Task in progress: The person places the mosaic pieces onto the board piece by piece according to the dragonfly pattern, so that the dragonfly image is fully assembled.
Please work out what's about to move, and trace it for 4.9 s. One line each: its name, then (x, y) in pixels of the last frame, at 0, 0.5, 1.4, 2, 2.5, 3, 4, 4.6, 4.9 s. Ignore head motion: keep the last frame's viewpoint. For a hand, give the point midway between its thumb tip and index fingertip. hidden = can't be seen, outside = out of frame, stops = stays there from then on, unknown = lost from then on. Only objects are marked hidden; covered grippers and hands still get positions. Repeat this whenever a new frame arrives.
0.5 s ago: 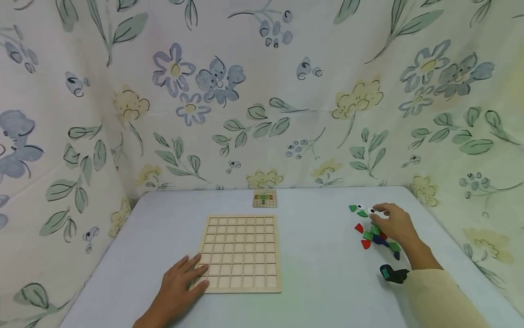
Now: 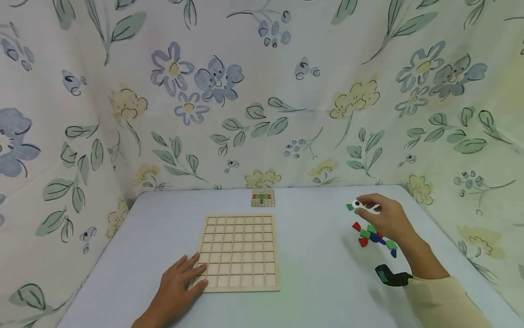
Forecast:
white eye tile with black dot: (357, 203) (332, 205) (277, 209) (248, 214) (238, 219) (232, 224) stops
right hand: (358, 207) (334, 209) (276, 212) (246, 216) (235, 221) (230, 227) (229, 227) (234, 231) (238, 222)

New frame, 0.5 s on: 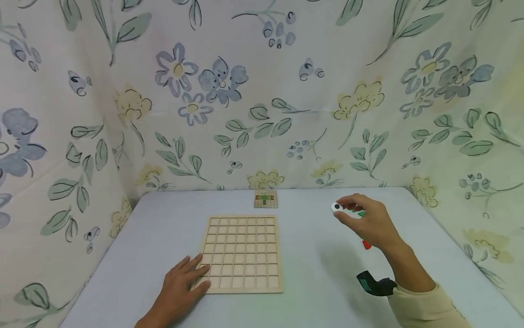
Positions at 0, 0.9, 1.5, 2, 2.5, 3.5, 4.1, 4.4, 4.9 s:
white eye tile with black dot: (337, 207) (280, 210) (251, 215) (241, 220) (235, 225) stops
right hand: (338, 210) (279, 213) (249, 217) (238, 222) (233, 228) (232, 228) (237, 232) (241, 222) (269, 209)

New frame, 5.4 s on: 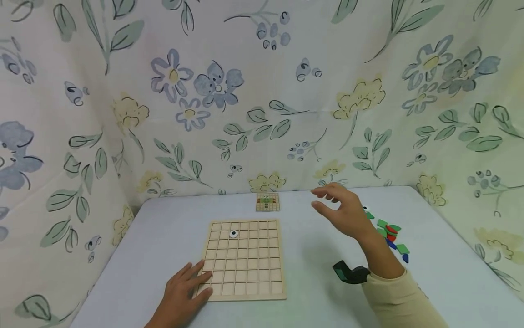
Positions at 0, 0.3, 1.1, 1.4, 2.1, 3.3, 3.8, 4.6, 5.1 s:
white eye tile with black dot: (365, 209) (365, 209) (365, 209) (365, 209) (364, 208) (366, 209) (370, 201) (356, 199) (326, 206)
right hand: (313, 200) (339, 192) (365, 192) (366, 196) (367, 208) (369, 213) (371, 205) (357, 202) (327, 208)

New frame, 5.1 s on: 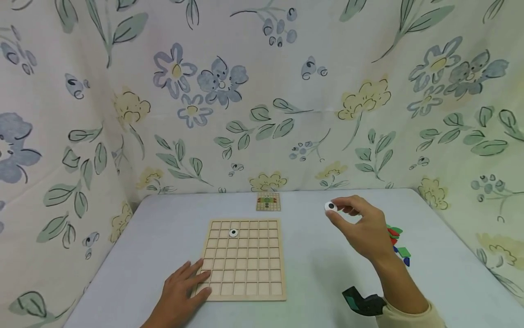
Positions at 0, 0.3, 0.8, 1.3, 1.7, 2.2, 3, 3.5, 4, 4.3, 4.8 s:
white eye tile with black dot: (331, 207) (303, 209) (273, 212) (257, 217) (249, 222) (244, 229) (243, 232) stops
right hand: (330, 209) (303, 212) (271, 216) (255, 220) (246, 224) (242, 232) (240, 234) (249, 225) (273, 226) (295, 220) (337, 199)

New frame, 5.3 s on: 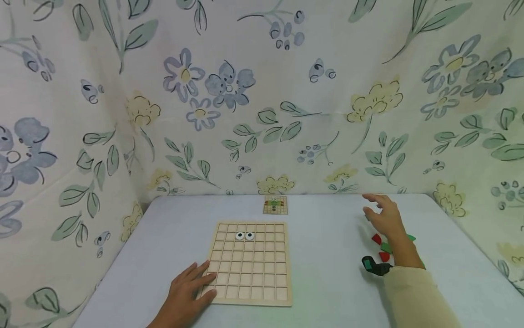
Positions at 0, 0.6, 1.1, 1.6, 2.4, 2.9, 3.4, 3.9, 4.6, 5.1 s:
green quarter-circle tile: (368, 217) (368, 217) (364, 221) (360, 225) (355, 225) (356, 217) (352, 216) (321, 226) (273, 234) (253, 241)
right hand: (366, 202) (369, 217) (369, 220) (367, 223) (357, 225) (360, 220) (356, 218) (323, 228) (274, 237) (254, 242)

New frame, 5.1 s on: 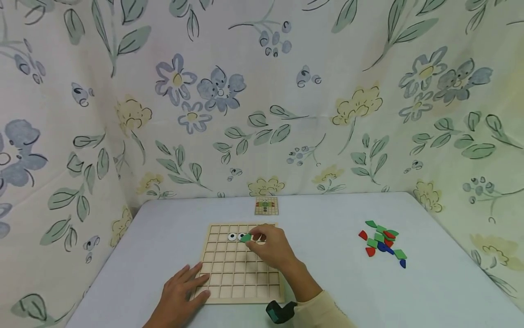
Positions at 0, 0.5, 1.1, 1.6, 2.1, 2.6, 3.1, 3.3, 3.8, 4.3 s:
green quarter-circle tile: (246, 239) (237, 241) (233, 244) stops
right hand: (246, 241) (237, 244) (233, 246) (231, 247) (235, 245) (264, 234) (304, 228) (324, 223) (369, 209) (373, 213)

